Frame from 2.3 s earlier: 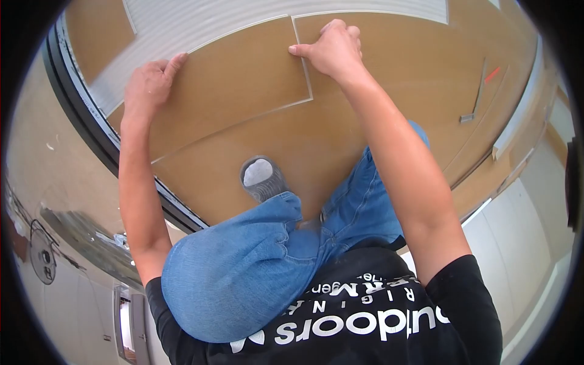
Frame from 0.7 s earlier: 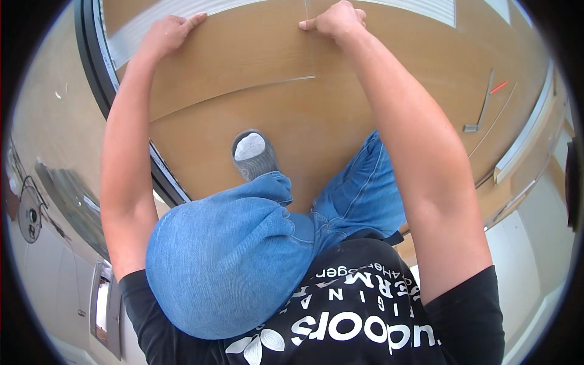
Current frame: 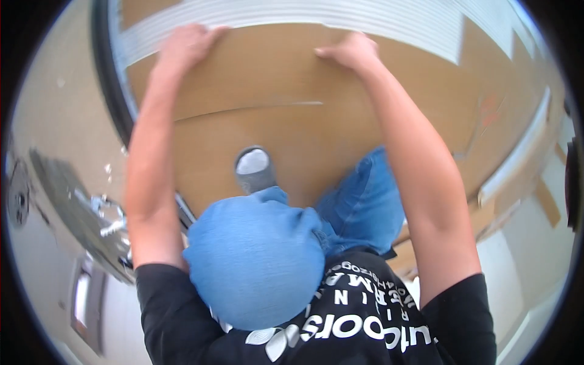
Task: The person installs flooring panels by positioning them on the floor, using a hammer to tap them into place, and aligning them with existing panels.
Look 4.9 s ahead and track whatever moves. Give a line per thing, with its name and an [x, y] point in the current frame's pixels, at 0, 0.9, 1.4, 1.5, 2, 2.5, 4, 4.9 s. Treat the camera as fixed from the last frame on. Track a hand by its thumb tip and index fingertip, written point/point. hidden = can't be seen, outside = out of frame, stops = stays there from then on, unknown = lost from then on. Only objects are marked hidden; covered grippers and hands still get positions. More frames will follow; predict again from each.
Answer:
short wood-look flooring panel: [237, 68] [237, 68] [235, 73] [236, 68] [248, 72] [228, 67] [218, 77] [216, 80]
left hand: [229, 29]/[208, 44] [233, 28]/[213, 42] [231, 30]/[208, 44] [236, 30]/[213, 44] [213, 27]/[204, 43] [220, 24]/[217, 41] [221, 23]/[219, 39] [255, 179]/[257, 169]
right hand: [320, 56]/[345, 54] [299, 38]/[298, 28] [297, 34]/[299, 31] [298, 38]/[302, 33] [226, 34]/[232, 31] [237, 33]/[243, 34] outside [384, 206]/[394, 204]

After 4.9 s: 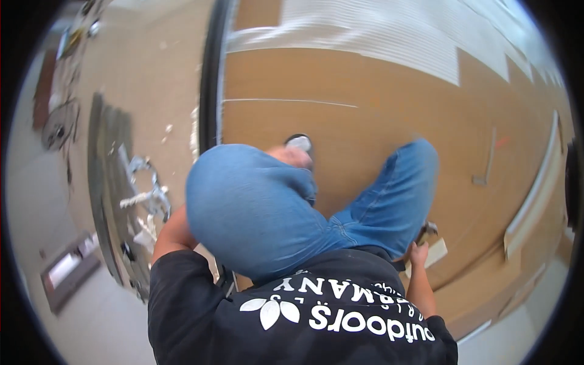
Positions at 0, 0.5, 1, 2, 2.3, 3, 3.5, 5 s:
short wood-look flooring panel: [287, 75] [287, 75] [289, 77] [296, 75] [299, 76] [301, 77] [301, 77] [295, 78]
claw hammer with yellowish handle: [422, 239] [451, 225] [433, 166] [414, 102] [375, 43] [371, 38] [372, 42] [387, 50]
left hand: [299, 156]/[301, 153] [302, 153]/[300, 145] [302, 71]/[292, 56] [295, 61]/[283, 53] [293, 65]/[285, 53] [295, 66]/[286, 54] [295, 67]/[286, 54] [289, 67]/[284, 53]
right hand: [413, 242]/[422, 241] [446, 227]/[449, 232] [426, 163]/[432, 166] [412, 106]/[419, 102] [380, 48]/[383, 41] [375, 43]/[382, 39] [378, 49]/[385, 44] [390, 56]/[394, 49]

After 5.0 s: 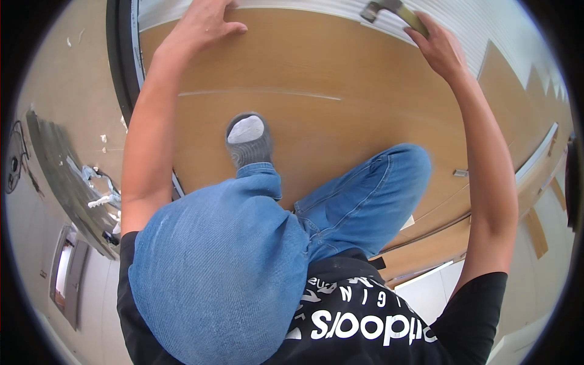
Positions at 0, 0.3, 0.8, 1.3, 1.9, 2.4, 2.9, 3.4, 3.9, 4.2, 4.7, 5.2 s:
short wood-look flooring panel: [251, 49] [250, 51] [253, 50] [253, 50] [255, 49] [255, 50] [245, 53] [241, 58] [242, 49] [240, 46] [234, 48] [244, 46]
claw hammer with yellowish handle: [405, 16] [347, 10] [345, 16] [349, 9] [349, 15] [350, 14] [342, 5] [363, 116] [342, 136] stops
left hand: [241, 29]/[231, 7] [240, 37]/[229, 10] [242, 31]/[233, 9] [246, 37]/[242, 5] [243, 41]/[241, 8] [244, 41]/[242, 9] [243, 45]/[238, 11] [260, 43]/[250, 13] [204, 118]/[178, 100] [206, 116]/[180, 96] [205, 120]/[178, 99] [218, 47]/[203, 14]
right hand: [409, 29]/[416, 16] [387, 12]/[397, 6] [386, 11]/[394, 3] [389, 10]/[398, 5] [391, 11]/[401, 6] [389, 9]/[397, 3] [383, 6]/[391, 1] [370, 125]/[363, 108] [344, 117]/[336, 107] [224, 16]/outside [214, 19]/outside [224, 27]/[232, 1]

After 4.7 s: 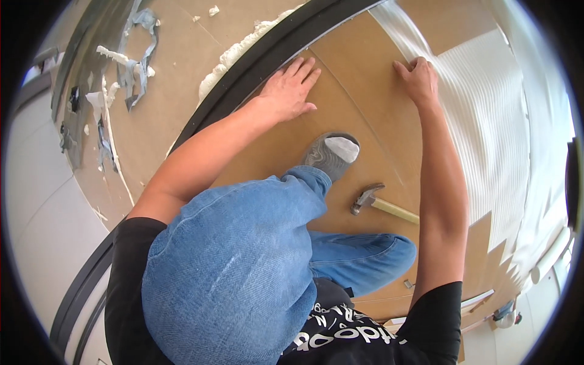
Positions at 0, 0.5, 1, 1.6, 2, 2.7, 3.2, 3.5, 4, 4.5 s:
short wood-look flooring panel: [379, 91] [392, 100] [391, 107] [393, 108] [393, 107] [392, 105] [393, 109] [392, 106] [396, 107] [397, 108]
claw hammer with yellowish handle: [381, 205] [381, 205] [380, 207] [459, 167] [469, 138] [447, 133] [465, 144] [443, 134] [444, 137] [453, 145]
left hand: [312, 105]/[315, 70] [386, 84]/[405, 61] [388, 89]/[413, 76] [387, 86]/[412, 73] [385, 86]/[412, 74] [383, 89]/[409, 71] [387, 94]/[413, 75] [382, 90]/[410, 72] [383, 90]/[410, 71] [385, 86]/[414, 74]
right hand: [395, 66]/[411, 68] [396, 77]/[413, 72] [374, 210]/[379, 206] [452, 175]/[461, 167] [469, 150]/[473, 148] [465, 152]/[469, 150] [464, 156]/[469, 154] [464, 151]/[467, 149] [464, 154]/[467, 153] [466, 162]/[471, 161]

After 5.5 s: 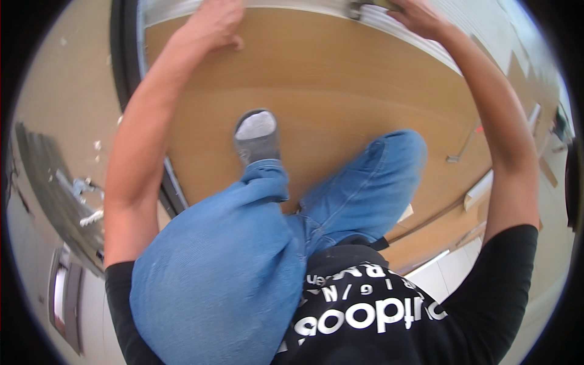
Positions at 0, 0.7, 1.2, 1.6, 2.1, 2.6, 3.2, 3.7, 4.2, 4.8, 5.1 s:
short wood-look flooring panel: [255, 49] [246, 50] [234, 51] stops
claw hammer with yellowish handle: [381, 4] [291, 2] [447, 127] [395, 200] [399, 204] [399, 56] outside outside outside outside outside
off-white rectangular tapping block: [405, 214] [405, 214] [405, 214] [397, 207] [405, 206] [382, 55] outside outside outside outside outside
left hand: [236, 47]/[233, 9] [223, 47]/[220, 8] [231, 85]/[223, 48] [188, 131]/[182, 112] [273, 188]/[279, 181] [213, 39]/[212, 29] [188, 10]/[182, 17] [190, 18]/[180, 18] [191, 34]/[180, 14] [187, 46]/[178, 14] [180, 58]/[180, 9]
right hand: [389, 14]/[393, 7] outside [434, 126]/[438, 130] [390, 199]/[395, 205] [392, 198]/[398, 197] [390, 74]/[405, 58] [263, 8]/outside outside outside outside outside

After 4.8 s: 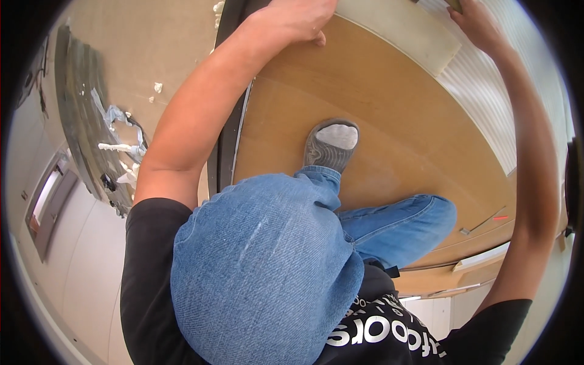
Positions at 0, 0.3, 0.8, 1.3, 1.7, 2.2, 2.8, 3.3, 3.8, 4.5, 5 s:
claw hammer with yellowish handle: [454, 5] [456, 7] [457, 9] [457, 8] [468, 4] [461, 9] [465, 19] [411, 15] [499, 215] [401, 233] [401, 233]
off-white rectangular tapping block: [399, 29] [402, 31] [404, 32] [403, 31] [404, 29] [406, 32] [406, 32] [428, 41] [497, 204] [404, 231] [399, 236]
left hand: [319, 40]/[326, 1] [307, 48]/outside [302, 49]/[330, 2] [303, 50]/[330, 2] [306, 48]/[333, 2] [314, 41]/[328, 11] [308, 51]/[334, 4] [335, 77]/[340, 32] [338, 75]/[351, 51] [284, 118]/[272, 100] [394, 183]/[400, 173]
right hand: [454, 11]/[460, 8] [455, 12]/[460, 8] [460, 10]/[462, 7] [464, 12]/[466, 10] [472, 10]/[473, 7] [468, 17]/[467, 13] [467, 20]/[469, 18] [427, 32]/[441, 31] [490, 205]/[493, 203] [399, 227]/[399, 227] [401, 229]/[403, 229]

